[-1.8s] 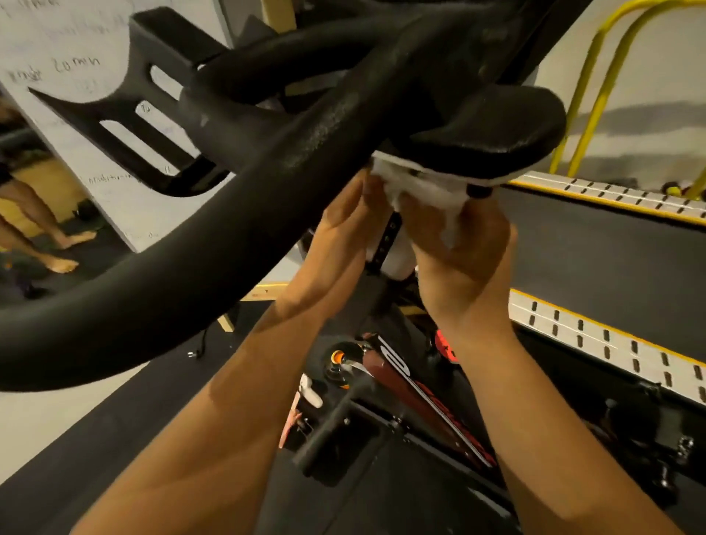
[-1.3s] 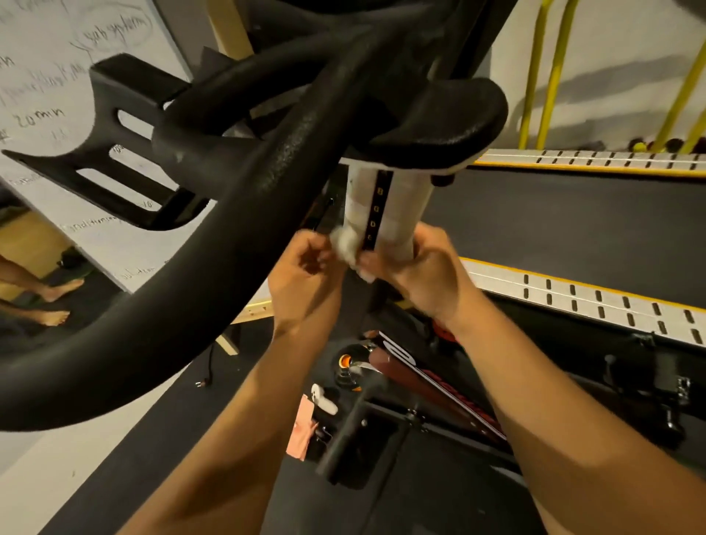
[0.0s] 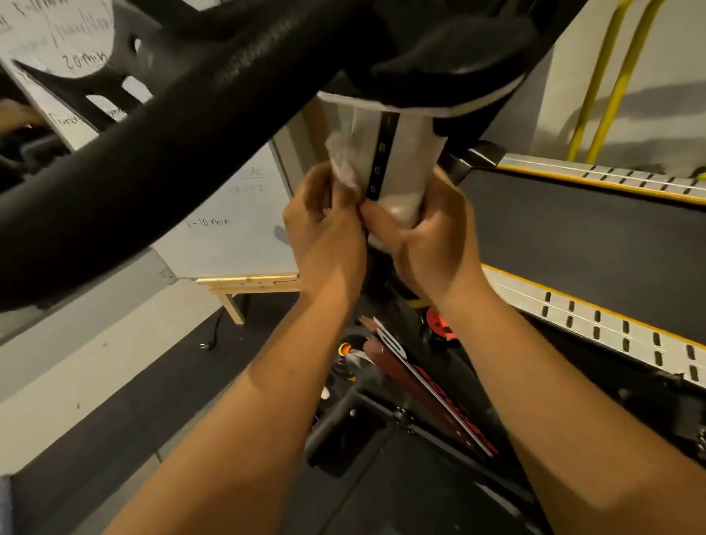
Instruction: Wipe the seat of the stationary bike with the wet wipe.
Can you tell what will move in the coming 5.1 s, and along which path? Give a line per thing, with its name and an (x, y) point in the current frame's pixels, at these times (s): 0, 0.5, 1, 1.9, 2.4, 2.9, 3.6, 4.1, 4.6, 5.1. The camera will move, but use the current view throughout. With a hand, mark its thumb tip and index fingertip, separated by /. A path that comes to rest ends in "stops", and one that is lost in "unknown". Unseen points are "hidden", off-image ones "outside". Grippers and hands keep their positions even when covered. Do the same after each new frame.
white wet wipe: (370, 193) (396, 184) (381, 189) (353, 212) (322, 255) (351, 231) (335, 156) (325, 158) (344, 172) (319, 195)
left hand: (342, 181)/(353, 180) (345, 162)/(349, 149) (342, 170)/(359, 180) (350, 211)/(331, 180) (283, 232)/(294, 236) (313, 221)/(311, 205) (320, 162)/(313, 157) (309, 160)/(298, 144) (340, 172)/(338, 189) (324, 215)/(329, 215)
right hand: (363, 203)/(385, 172) (382, 196)/(405, 165) (367, 214)/(385, 180) (353, 225)/(366, 219) (342, 295)/(357, 302) (367, 288)/(377, 263) (372, 248)/(391, 230) (370, 252)/(388, 241) (372, 250)/(390, 236) (371, 249)/(387, 230)

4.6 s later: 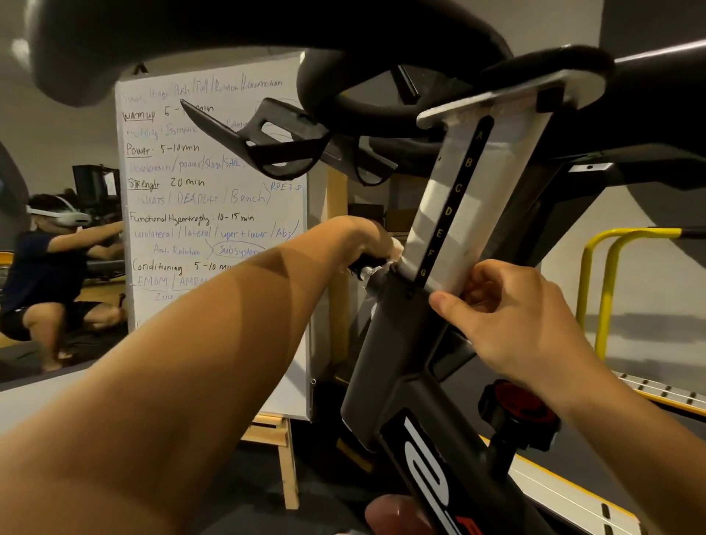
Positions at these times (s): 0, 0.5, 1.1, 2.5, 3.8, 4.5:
white wet wipe: (392, 252) (367, 260) (371, 271) hidden (441, 343) (453, 367)
left hand: (387, 254)/(384, 263) (368, 278)/(370, 286) (360, 274)/(356, 274) (366, 316)/(389, 326) (480, 411)/(478, 340) (451, 329)/(436, 338)
right hand: (430, 290)/(448, 285) (429, 289)/(445, 280) (429, 290)/(451, 288) (454, 343)/(454, 366) (484, 341)/(471, 327) (482, 320)/(475, 333)

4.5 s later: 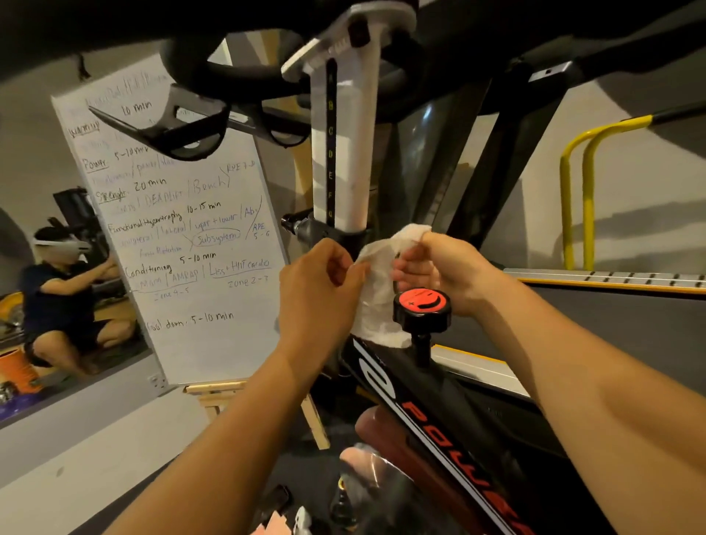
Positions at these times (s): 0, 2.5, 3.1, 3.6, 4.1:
white wet wipe: (382, 289) (351, 203) (348, 247) (366, 248) (390, 249)
left hand: (367, 257)/(354, 266) (386, 140)/(358, 240) (331, 210)/(351, 252) unknown
right hand: (409, 245)/(401, 258) (351, 219)/(348, 220) (360, 215)/(335, 267) unknown

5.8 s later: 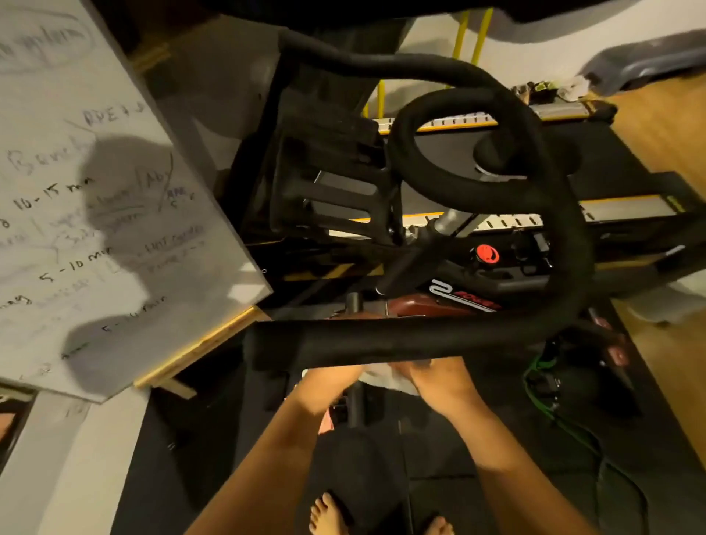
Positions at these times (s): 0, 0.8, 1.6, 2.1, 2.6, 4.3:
white wet wipe: (384, 377) (523, 337) (467, 288) (451, 294) (448, 293) (444, 294)
left hand: (354, 362)/(360, 363) (513, 320)/(511, 316) (456, 278)/(458, 279) (436, 282)/(437, 300) (466, 285)/(440, 284) (455, 321)/(448, 304)
right hand: (390, 355)/(399, 343) (541, 328)/(540, 333) (474, 279)/(484, 273) (464, 289)/(463, 276) (494, 275)/(490, 258) (455, 306)/(442, 291)

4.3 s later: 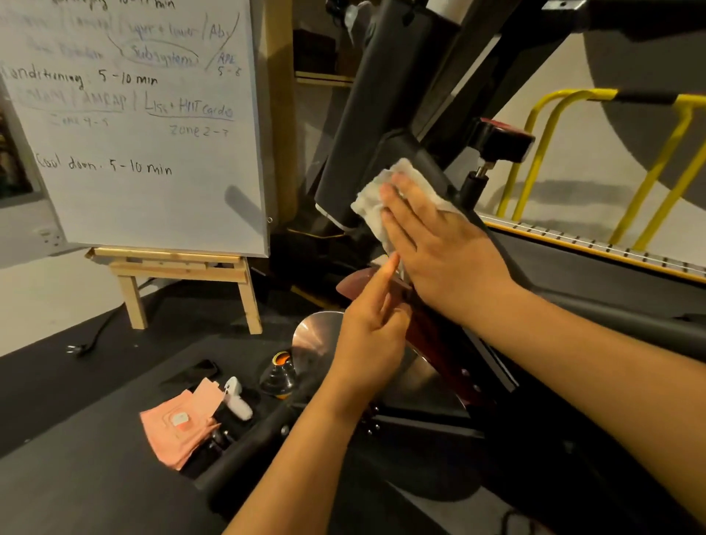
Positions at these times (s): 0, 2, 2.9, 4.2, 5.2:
white wet wipe: (388, 199) (568, 289) outside outside hidden
left hand: (399, 301)/(398, 248) (546, 300)/(540, 263) (597, 297)/(562, 305) outside outside
right hand: (406, 249)/(390, 199) (508, 311)/(504, 286) outside outside unknown

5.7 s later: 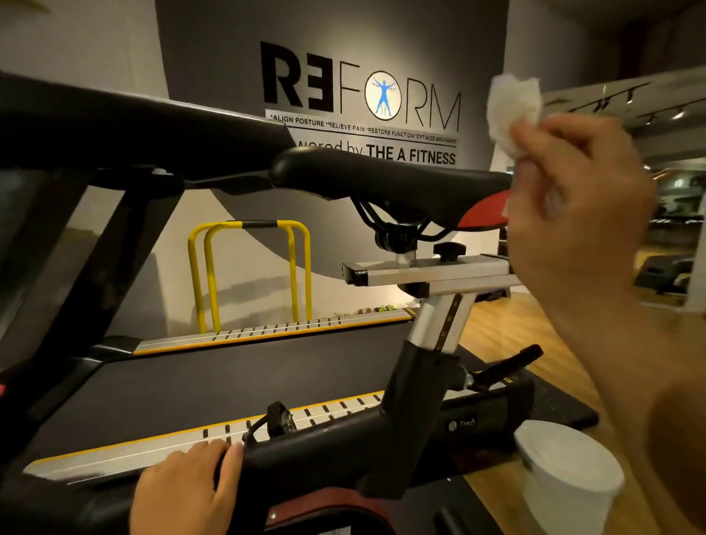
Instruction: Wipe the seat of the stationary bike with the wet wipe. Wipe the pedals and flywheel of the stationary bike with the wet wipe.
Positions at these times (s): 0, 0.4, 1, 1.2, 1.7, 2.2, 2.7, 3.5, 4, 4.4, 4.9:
white wet wipe: (514, 110) (486, 149) (456, 189) (441, 178) (405, 154) hidden hidden (459, 173) (373, 184) (503, 207) (512, 260)
left hand: (237, 449)/(238, 470) (249, 426)/(244, 450) (244, 397)/(252, 409) (236, 166)/(245, 199) (345, 133)/(341, 127) (306, 121)/(306, 128) (290, 113)/(299, 127) (325, 170)/(318, 147) (286, 142)/(280, 122) (485, 192)/(480, 180) (551, 312)/(537, 300)
right hand: (526, 166)/(519, 140) (393, 145)/(405, 164) (450, 164)/(454, 179) (367, 147)/(363, 169) (393, 155)/(395, 171) (369, 150)/(392, 195) (337, 150)/(363, 197) (470, 160)/(466, 186) (392, 179)/(374, 175) (522, 206)/(501, 205) (545, 282)/(516, 263)

